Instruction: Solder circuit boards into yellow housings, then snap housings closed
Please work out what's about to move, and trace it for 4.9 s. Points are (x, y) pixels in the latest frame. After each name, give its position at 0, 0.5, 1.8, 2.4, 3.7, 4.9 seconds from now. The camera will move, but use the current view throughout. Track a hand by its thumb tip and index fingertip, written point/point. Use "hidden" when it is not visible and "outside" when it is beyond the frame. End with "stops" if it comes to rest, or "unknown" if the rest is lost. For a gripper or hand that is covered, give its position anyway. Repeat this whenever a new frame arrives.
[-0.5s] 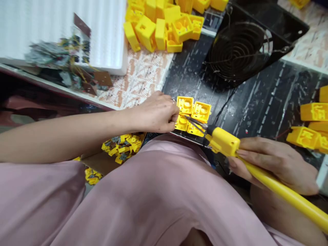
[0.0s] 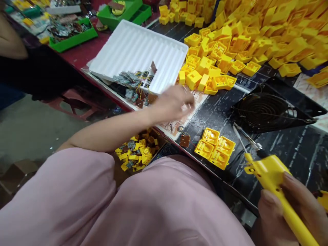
yellow soldering gun: (268, 189) (263, 173) (312, 198) (269, 190) (277, 191) (267, 186)
wired circuit board with brown plate: (153, 68) (173, 72) (184, 140) (182, 142) (181, 140) (181, 139)
left hand: (191, 105)/(187, 102) (191, 133)/(184, 119) (201, 129)/(200, 130) (201, 132)/(198, 132) (203, 130)/(201, 130) (203, 129)/(202, 129)

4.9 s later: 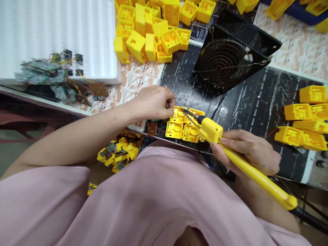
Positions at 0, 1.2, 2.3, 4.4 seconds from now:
yellow soldering gun: (230, 152) (211, 120) (213, 124) (279, 144)
yellow plastic housing: (179, 114) (182, 114) (165, 110) (165, 110)
yellow plastic housing: (174, 130) (176, 132) (158, 130) (158, 130)
yellow plastic housing: (196, 115) (196, 116) (182, 114) (182, 114)
yellow plastic housing: (191, 133) (192, 133) (177, 129) (177, 129)
wired circuit board with brown plate: (98, 90) (98, 90) (55, 65) (153, 114)
left hand: (168, 109)/(168, 110) (176, 140)/(190, 113) (73, 65)/(70, 66) (158, 114)/(159, 114)
right hand: (207, 142)/(217, 147) (190, 146)/(195, 128) (190, 131)/(195, 126) (322, 157)/(286, 129)

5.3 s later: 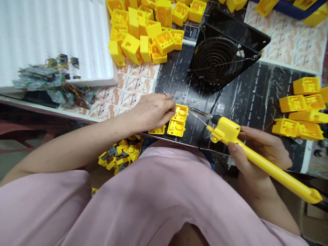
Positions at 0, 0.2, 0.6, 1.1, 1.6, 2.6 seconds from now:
yellow soldering gun: (246, 150) (237, 155) (224, 151) (228, 153) (242, 149) (236, 148)
right hand: (223, 142)/(243, 130) (214, 145)/(226, 144) (201, 143)/(213, 147) (208, 145)/(216, 150) (217, 137)/(230, 126) (213, 137)/(226, 130)

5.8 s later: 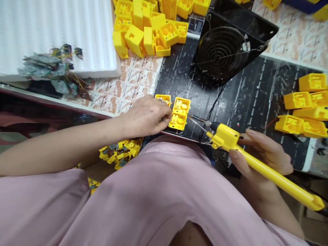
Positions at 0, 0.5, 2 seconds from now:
yellow soldering gun: (244, 149) (233, 161) (243, 155)
wired circuit board with brown plate: (162, 110) (165, 111) (161, 117)

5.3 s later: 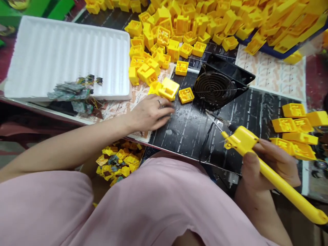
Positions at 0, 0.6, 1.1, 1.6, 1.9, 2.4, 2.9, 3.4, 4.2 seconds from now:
yellow soldering gun: (259, 163) (219, 115) (195, 118) (211, 134) (210, 135) (211, 134) (219, 132) (190, 132) (196, 131)
yellow plastic housing: (186, 95) (186, 95) (174, 124) (181, 134) (182, 137) (184, 136) (194, 128) (186, 139) (186, 139)
yellow plastic housing: (169, 89) (166, 116) (148, 106) (165, 127) (165, 131) (162, 129) (155, 126) (158, 112) (148, 109)
yellow plastic housing: (155, 88) (151, 109) (148, 126) (159, 144) (159, 146) (158, 146) (155, 144) (167, 130) (176, 134)
left hand: (168, 114)/(171, 110) (171, 122)/(174, 104) (138, 86)/(166, 102) (163, 112)/(183, 118) (164, 115)/(182, 121) (159, 114)/(179, 121) (155, 111)/(171, 120) (149, 103)/(168, 100) (149, 120)/(157, 100)
right hand: (243, 153)/(269, 144) (201, 124)/(196, 118) (176, 124)/(178, 117) (193, 136)/(197, 132) (191, 136)/(195, 133) (196, 134)/(197, 130) (194, 134)/(197, 129) (161, 152)/(172, 137) (176, 143)/(180, 134)

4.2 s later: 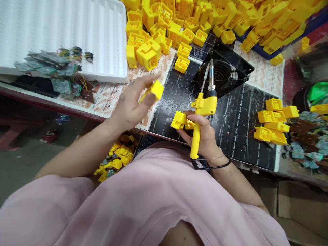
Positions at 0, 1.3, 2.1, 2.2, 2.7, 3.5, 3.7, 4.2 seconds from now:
yellow soldering gun: (201, 116) (205, 117) (196, 118) (195, 116) (213, 113) (188, 93) (195, 95) (202, 99)
yellow plastic housing: (155, 90) hidden (152, 117) (157, 119) stops
yellow plastic housing: hidden hidden hidden hidden (169, 61) (175, 101) (184, 97) (185, 107)
yellow plastic housing: hidden hidden hidden hidden hidden (164, 75) (164, 75) (159, 82)
left hand: (158, 101)/(162, 83) (160, 117)/(175, 117) (155, 124)/(159, 112) (159, 122)/(163, 109) (167, 69)/(166, 65) unknown
right hand: (179, 129)/(187, 119) (192, 127)/(193, 119) (180, 135)/(184, 121) (178, 137)/(181, 121) (195, 121)/(198, 113) (171, 108)/(173, 93) (184, 107)/(176, 97) (190, 113)/(186, 101)

